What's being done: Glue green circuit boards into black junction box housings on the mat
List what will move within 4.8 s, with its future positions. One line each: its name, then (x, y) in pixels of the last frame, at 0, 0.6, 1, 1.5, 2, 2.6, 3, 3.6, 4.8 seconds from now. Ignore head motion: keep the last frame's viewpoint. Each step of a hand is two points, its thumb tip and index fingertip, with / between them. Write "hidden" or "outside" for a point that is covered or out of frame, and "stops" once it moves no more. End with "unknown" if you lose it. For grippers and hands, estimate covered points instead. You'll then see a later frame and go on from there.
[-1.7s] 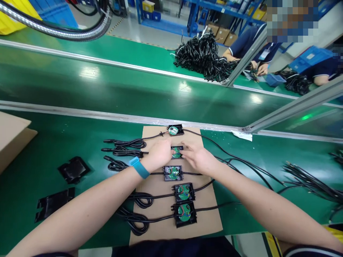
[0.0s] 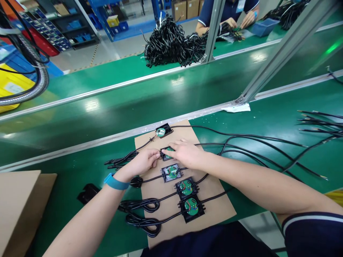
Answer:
black junction box with green board and cables: (168, 153) (167, 152) (170, 154) (171, 156) (170, 160) stops
left hand: (161, 154)/(157, 163) (158, 155)/(158, 158) (169, 161)/(169, 154) (169, 162)/(170, 155) (170, 165)/(169, 159) (151, 133)/(151, 136) (161, 129)/(157, 128) (162, 133)/(159, 131) (163, 136)/(161, 132)
right hand: (174, 156)/(162, 151) (172, 158)/(164, 156) (174, 159)/(171, 154) (175, 161)/(175, 158) (175, 165)/(173, 161) (174, 131)/(171, 132) (172, 134)/(172, 137) (171, 133)/(173, 138) (174, 130)/(174, 131)

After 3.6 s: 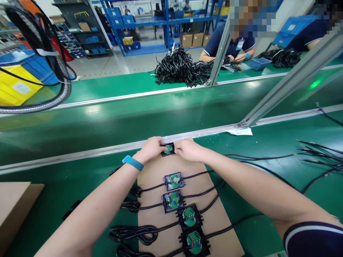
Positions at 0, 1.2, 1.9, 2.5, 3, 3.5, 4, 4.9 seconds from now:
black junction box with green board and cables: (168, 149) (171, 151) (170, 152) (169, 154) (169, 155) (169, 156) (170, 155) (172, 158)
left hand: (166, 149)/(163, 146) (167, 152)/(165, 148) (167, 152)/(166, 148) (164, 152)/(161, 153) (165, 157)/(165, 163) (167, 157)/(163, 163) (164, 157)/(164, 158) (170, 165)/(171, 157)
right hand: (176, 151)/(178, 156) (179, 147)/(179, 148) (170, 153)/(173, 153) (174, 151)/(171, 154) (175, 152)/(172, 155) (175, 153)/(171, 152) (171, 167)/(168, 156) (173, 157)/(174, 159)

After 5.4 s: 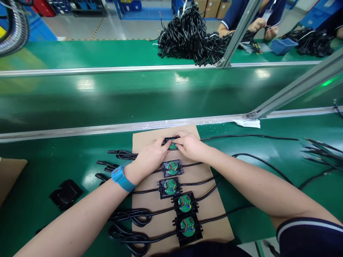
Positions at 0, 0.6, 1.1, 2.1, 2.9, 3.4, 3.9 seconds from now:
black junction box with green board and cables: (172, 143) (172, 144) (171, 143) (174, 140) (173, 141) (174, 137) (170, 160)
left hand: (168, 150)/(170, 142) (164, 150)/(170, 142) (169, 152)/(171, 143) (168, 152)/(172, 145) (164, 153)/(162, 139) (174, 152)/(172, 138) (167, 177)/(167, 157)
right hand: (176, 143)/(171, 143) (175, 150)/(170, 145) (175, 143)/(176, 145) (180, 151)/(175, 144) (198, 143)/(198, 137) (217, 132)/(216, 127) (210, 165)/(213, 163)

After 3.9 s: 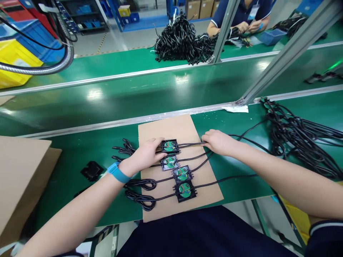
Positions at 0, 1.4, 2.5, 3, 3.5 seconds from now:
black junction box with green board and cables: (170, 146) (157, 132) (118, 103) stops
black junction box with green board and cables: (170, 150) (159, 134) (120, 106) stops
black junction box with green board and cables: (169, 163) (162, 135) (122, 108) stops
black junction box with green board and cables: (183, 174) (183, 174) (178, 163) (183, 191) (135, 139)
black junction box with green board and cables: (185, 191) (185, 191) (185, 191) (186, 193) (141, 142)
right hand: (202, 144)/(205, 144) (206, 123)/(209, 124) (201, 136)/(201, 140) (227, 181)/(230, 180) (194, 135)/(189, 136)

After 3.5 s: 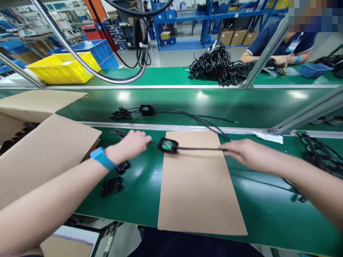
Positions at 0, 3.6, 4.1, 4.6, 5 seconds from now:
empty black housing: hidden (12, 156) outside (202, 134) (186, 137)
empty black housing: hidden outside outside (97, 173) (194, 186)
empty black housing: hidden outside outside (84, 180) (181, 180)
left hand: (144, 145)/(147, 145) outside outside unknown
right hand: (225, 154)/(218, 153) (2, 178)/(8, 173) outside (206, 137)/(202, 136) (186, 140)/(187, 139)

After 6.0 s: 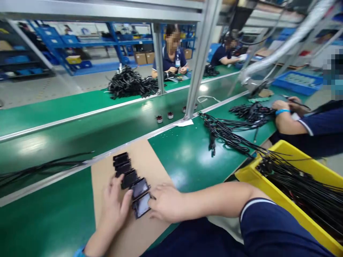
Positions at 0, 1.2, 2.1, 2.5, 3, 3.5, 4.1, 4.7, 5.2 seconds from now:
bundle of black cables with green circuit boards: (225, 134) (188, 134) (178, 143) (158, 146) (135, 189) (132, 192) (133, 200) stops
single green circuit board with black cables: hidden hidden hidden hidden hidden hidden (125, 162) (115, 157) (116, 146)
left hand: (131, 189)/(126, 175) (195, 134)/(192, 136) (181, 142)/(178, 141) (162, 159)/(163, 146) (78, 220)/(105, 189) (127, 172)/(130, 171) (127, 166)/(125, 163) (119, 159)/(115, 160) (116, 165)/(116, 154)
right hand: (155, 206)/(157, 200) (200, 132)/(201, 129) (195, 152)/(195, 152) (201, 139)/(194, 138) (171, 152)/(170, 151) (154, 160)/(157, 159) (151, 143)/(160, 145) (149, 146)/(156, 149) (127, 155)/(136, 150)

